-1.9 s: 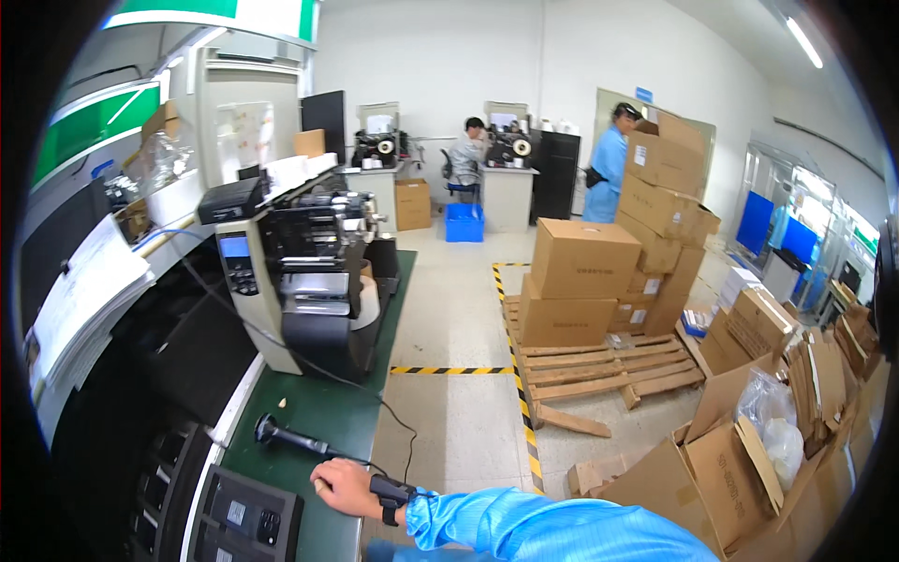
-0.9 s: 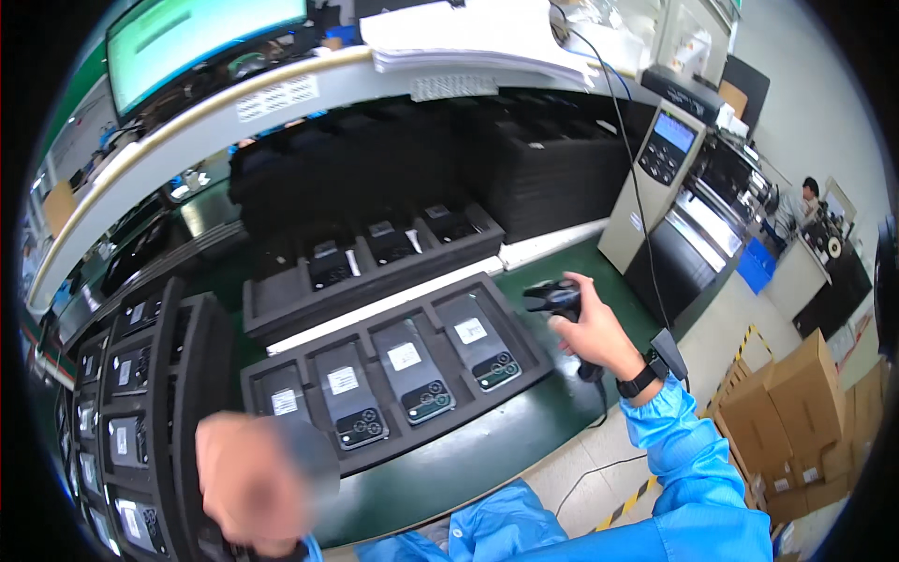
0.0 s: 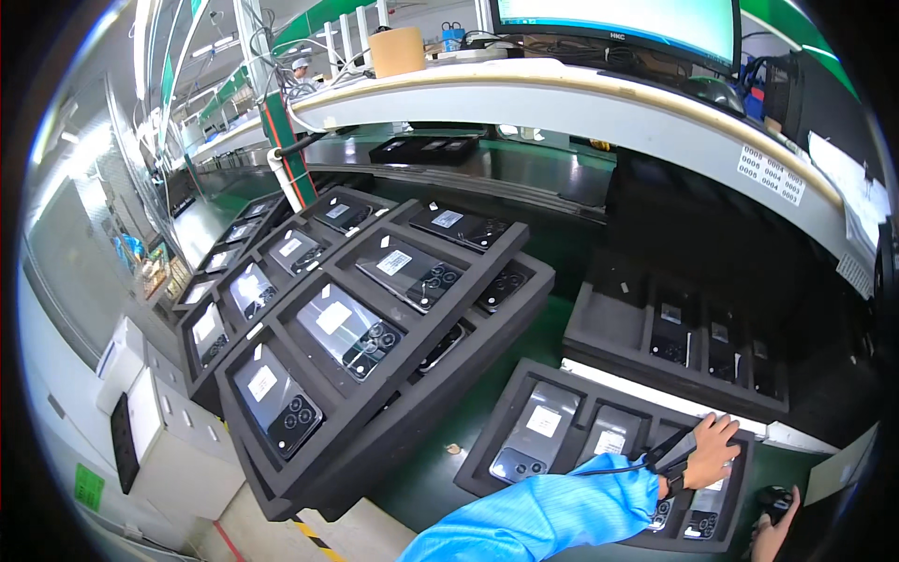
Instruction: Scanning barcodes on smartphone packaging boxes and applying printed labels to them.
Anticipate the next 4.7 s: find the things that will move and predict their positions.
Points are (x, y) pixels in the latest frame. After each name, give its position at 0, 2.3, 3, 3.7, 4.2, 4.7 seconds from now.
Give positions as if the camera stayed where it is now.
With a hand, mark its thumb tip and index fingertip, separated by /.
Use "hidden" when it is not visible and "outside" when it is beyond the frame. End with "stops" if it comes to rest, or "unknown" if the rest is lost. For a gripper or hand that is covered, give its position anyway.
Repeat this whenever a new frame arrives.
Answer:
wrapped smartphone with barcode sticker: (707, 503) (693, 481) (689, 473) (698, 489) (704, 494) (701, 502)
left hand: (726, 473)/(733, 453) (715, 432)/(714, 424) (711, 421)/(711, 416) (723, 439)/(718, 430) (730, 448)/(724, 434) (715, 468)/(730, 443)

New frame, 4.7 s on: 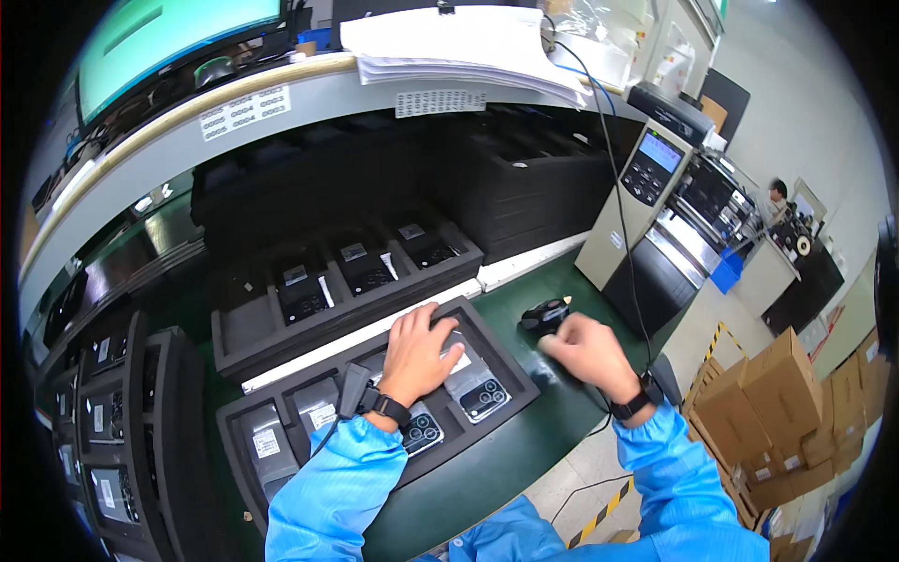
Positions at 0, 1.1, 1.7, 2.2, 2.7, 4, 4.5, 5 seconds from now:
black handheld barcode scanner: (551, 322) (529, 343) (553, 323) (558, 320) (551, 325) (554, 334) stops
wrapped smartphone with barcode sticker: (416, 424) (416, 424) (400, 413) (406, 413) (406, 410) (395, 412) (412, 411) (410, 411)
black foam tray with four phones: hidden hidden hidden hidden hidden (168, 292) (159, 306) (142, 282)
left hand: (458, 347)/(453, 318) (411, 373)/(406, 348) (397, 359)/(382, 349) (402, 359)/(388, 352) (404, 359)/(391, 350) (179, 354)/(155, 328) (206, 318)/(192, 307) (154, 265)/(142, 256)
right hand: (546, 350)/(563, 343) (524, 361)/(530, 313) (548, 332)/(556, 296) (556, 331)/(560, 292) (547, 330)/(551, 293) (396, 412)/(404, 365) (409, 409)/(403, 368) (410, 408)/(405, 370)

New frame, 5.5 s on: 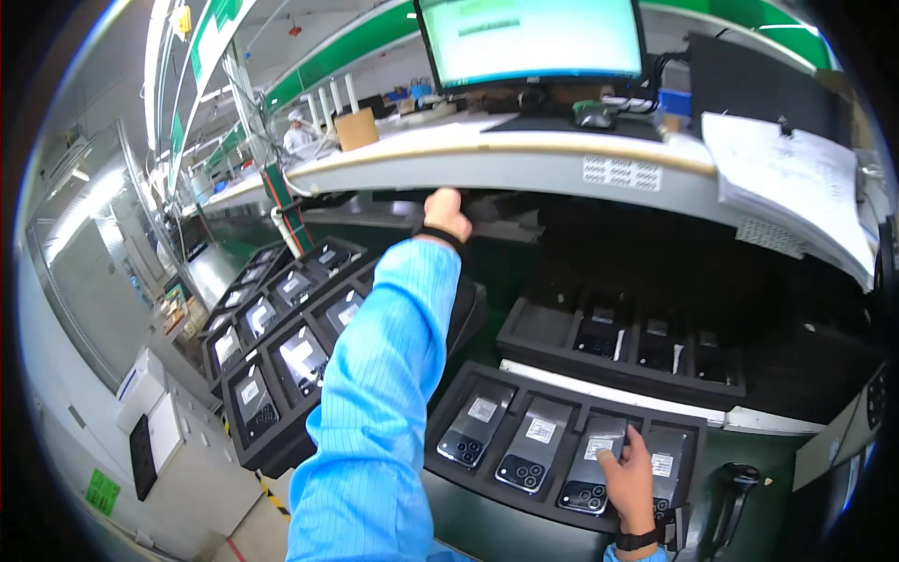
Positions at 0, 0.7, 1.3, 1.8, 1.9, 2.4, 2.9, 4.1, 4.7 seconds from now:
black foam tray with four phones: (478, 214) (488, 225) (309, 338) stops
left hand: (460, 181)/(464, 175) (446, 198)/(449, 195) (236, 360)/(256, 343) (295, 451)/(301, 423) (460, 531)/(478, 502) (601, 432)/(612, 415) (603, 435)/(614, 415) outside outside
right hand: (603, 454)/(625, 427) (597, 451)/(619, 427) (605, 448)/(627, 423) (602, 443)/(634, 419) (597, 449)/(646, 420) (722, 482)/(746, 454) unknown

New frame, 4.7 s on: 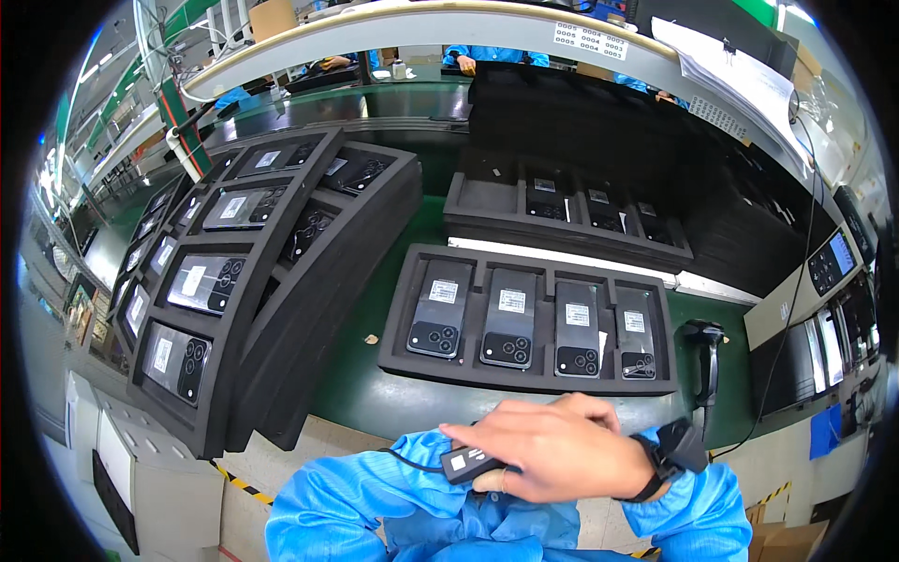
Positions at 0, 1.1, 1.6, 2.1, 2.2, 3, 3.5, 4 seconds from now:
black handheld barcode scanner: (705, 358) (705, 358) (705, 358) (705, 358) (702, 345) (566, 353) (708, 367) (703, 349)
left hand: (602, 456)/(608, 446) (622, 467)/(669, 401) (599, 469)/(645, 440) (513, 322)/(520, 288) (480, 287)/(484, 268) (452, 334)/(428, 293) (545, 307)/(551, 277) (540, 315)/(547, 290)
right hand: (486, 490)/(450, 426) (507, 404)/(509, 399) (501, 409)/(502, 401) (637, 375)/(635, 360) (699, 350)/(711, 331) (545, 361)/(541, 359) (695, 382)/(702, 369) (698, 353)/(707, 351)

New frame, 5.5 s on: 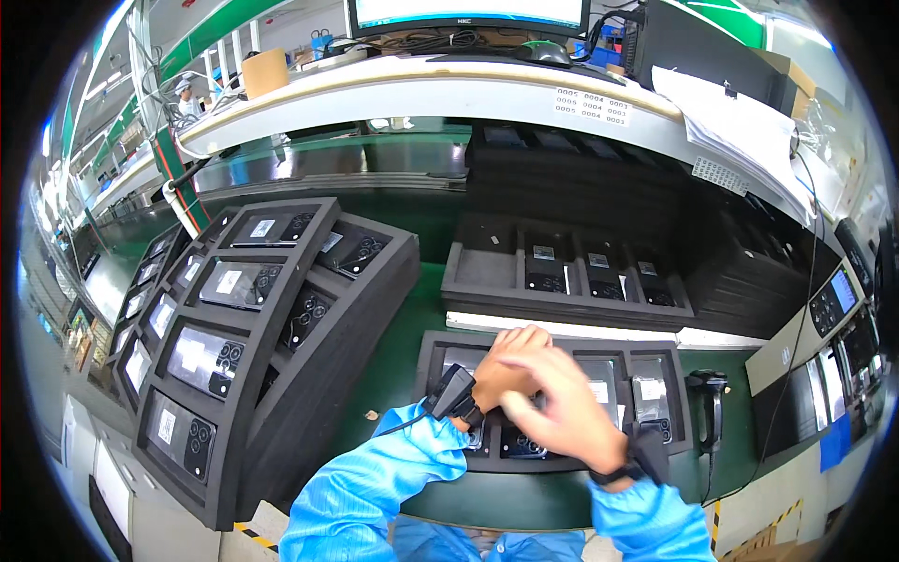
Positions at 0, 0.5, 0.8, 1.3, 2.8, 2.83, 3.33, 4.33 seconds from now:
black handheld barcode scanner: (711, 405) (711, 405) (711, 405) (711, 405) (711, 405) (711, 405) (657, 407) (724, 410)
left hand: (551, 369)/(544, 349) (555, 359)/(551, 344) (555, 359)/(549, 345) (547, 368)/(545, 355) (541, 370)/(544, 350) (536, 366)/(538, 345) (463, 357)/(459, 336) (499, 389)/(479, 334)
right hand: (514, 403)/(509, 360) (484, 450)/(470, 415) (490, 446)/(465, 422) (727, 381)/(738, 360) (670, 414)/(686, 401) (683, 417)/(704, 401) (641, 420)/(633, 414) (713, 416)/(718, 413)

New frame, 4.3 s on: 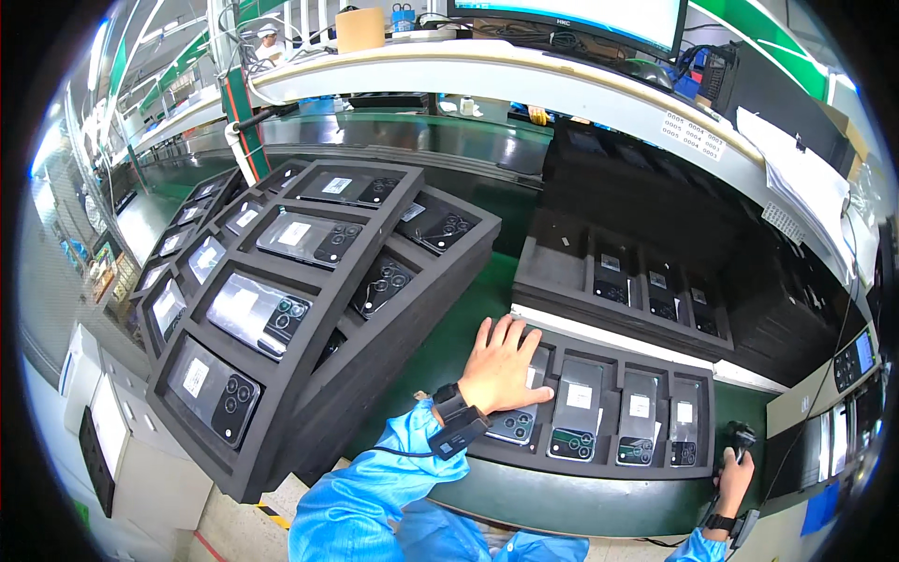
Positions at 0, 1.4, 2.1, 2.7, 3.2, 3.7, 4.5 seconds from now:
wrapped smartphone with barcode sticker: (517, 405) (511, 399) (511, 378) (500, 378) (488, 366) (499, 377) (510, 398)
white printed label: hidden hidden hidden (849, 416) (842, 422) (794, 455) (522, 424)
left hand: (546, 388)/(537, 331) (533, 375)/(541, 325) (502, 359)/(517, 316) (488, 356)/(501, 312) (473, 342)/(489, 302) (490, 352)/(503, 314) (530, 381)/(526, 327)
right hand: (729, 450)/(733, 449) (612, 444)/(626, 419) (681, 465)/(687, 457) (701, 467)/(706, 459) (834, 403)/(828, 400) (779, 448)/(772, 450) (662, 443)/(672, 436)

